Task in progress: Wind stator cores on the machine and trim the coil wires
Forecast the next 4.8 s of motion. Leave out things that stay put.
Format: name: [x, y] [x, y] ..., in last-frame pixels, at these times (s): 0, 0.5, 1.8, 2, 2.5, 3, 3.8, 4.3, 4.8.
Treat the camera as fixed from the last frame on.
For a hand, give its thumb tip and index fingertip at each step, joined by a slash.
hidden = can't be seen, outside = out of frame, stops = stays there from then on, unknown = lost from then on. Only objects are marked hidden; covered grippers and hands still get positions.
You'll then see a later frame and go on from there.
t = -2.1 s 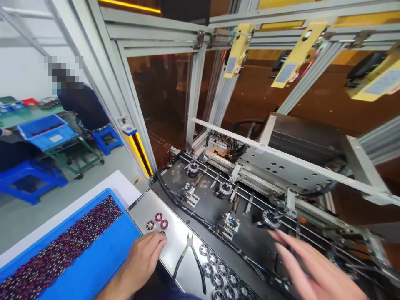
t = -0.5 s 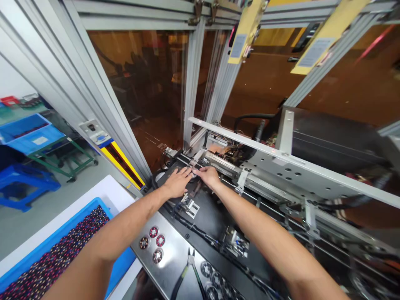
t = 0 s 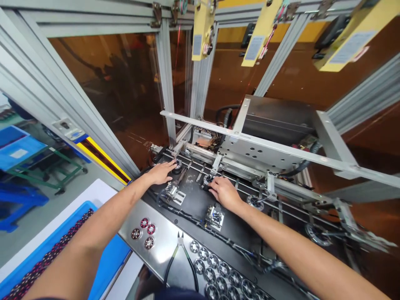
left hand: [170, 176]/[177, 164] [199, 191]/[202, 185] [203, 195]/[213, 183] [209, 193]/[215, 182] [260, 223]/[265, 210] [253, 221]/[264, 207] [306, 243]/[320, 235] [305, 254]/[329, 242] [301, 249]/[329, 242]
right hand: [207, 187]/[209, 186] [211, 178]/[214, 176] [278, 205]/[282, 213] [260, 205]/[264, 209] [261, 192]/[261, 190] unknown

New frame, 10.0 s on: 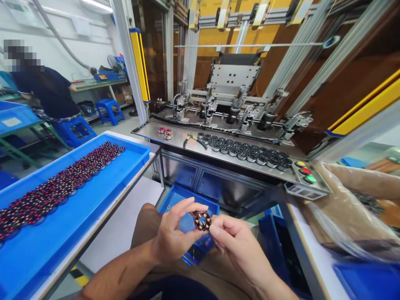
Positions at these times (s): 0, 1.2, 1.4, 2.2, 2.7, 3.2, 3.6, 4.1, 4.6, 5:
copper-wound stator core: [202, 221] [206, 231] [210, 232] [207, 229] [209, 233] [207, 237] [204, 232] [205, 235] stops
left hand: [207, 232]/[193, 199] [215, 248]/[209, 204] [215, 247]/[206, 199] [211, 240]/[212, 214] [215, 242]/[212, 217] [214, 243]/[214, 222] [213, 242]/[209, 219] [213, 243]/[212, 220] [210, 249]/[213, 223] [210, 241]/[213, 220]
right hand: [212, 225]/[223, 244] [217, 229]/[224, 251] [216, 247]/[225, 263] [221, 228]/[222, 242] [218, 233]/[221, 239] [221, 232]/[222, 229] [223, 233]/[221, 230] [220, 234]/[219, 244] [224, 239]/[221, 240] [219, 247]/[217, 250]

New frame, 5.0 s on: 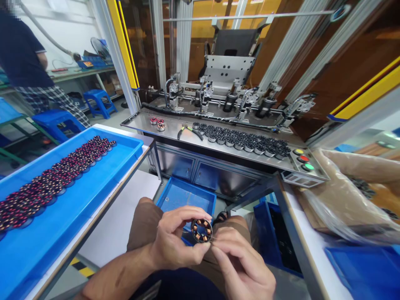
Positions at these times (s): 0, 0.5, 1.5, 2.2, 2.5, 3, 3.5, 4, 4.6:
copper-wound stator core: [201, 231] [210, 239] [210, 229] [212, 232] [214, 238] [213, 232] stops
left hand: [205, 238]/[208, 218] [217, 263]/[217, 229] [217, 253]/[213, 213] [197, 240]/[203, 223] [209, 239]/[215, 236] [217, 249]/[213, 223] [219, 250]/[216, 222] [216, 247]/[214, 221] [217, 246]/[214, 221]
right hand: [215, 245]/[213, 250] [214, 254]/[211, 247] [225, 232]/[219, 239] [229, 231]/[224, 242] [231, 241]/[224, 242] [228, 232]/[223, 245] [217, 223]/[219, 244] stops

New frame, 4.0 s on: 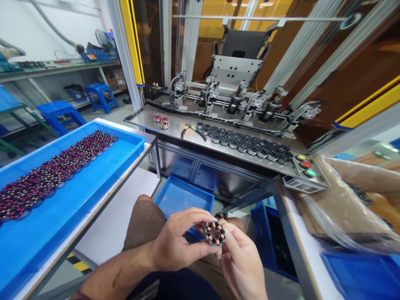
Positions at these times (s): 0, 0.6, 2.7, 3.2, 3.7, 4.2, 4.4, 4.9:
copper-wound stator core: [214, 233] [214, 232] [209, 232] [206, 241] [203, 251] [206, 240] [211, 233] [211, 218]
left hand: [220, 248]/[218, 222] [220, 248]/[217, 222] [202, 274]/[201, 224] unknown

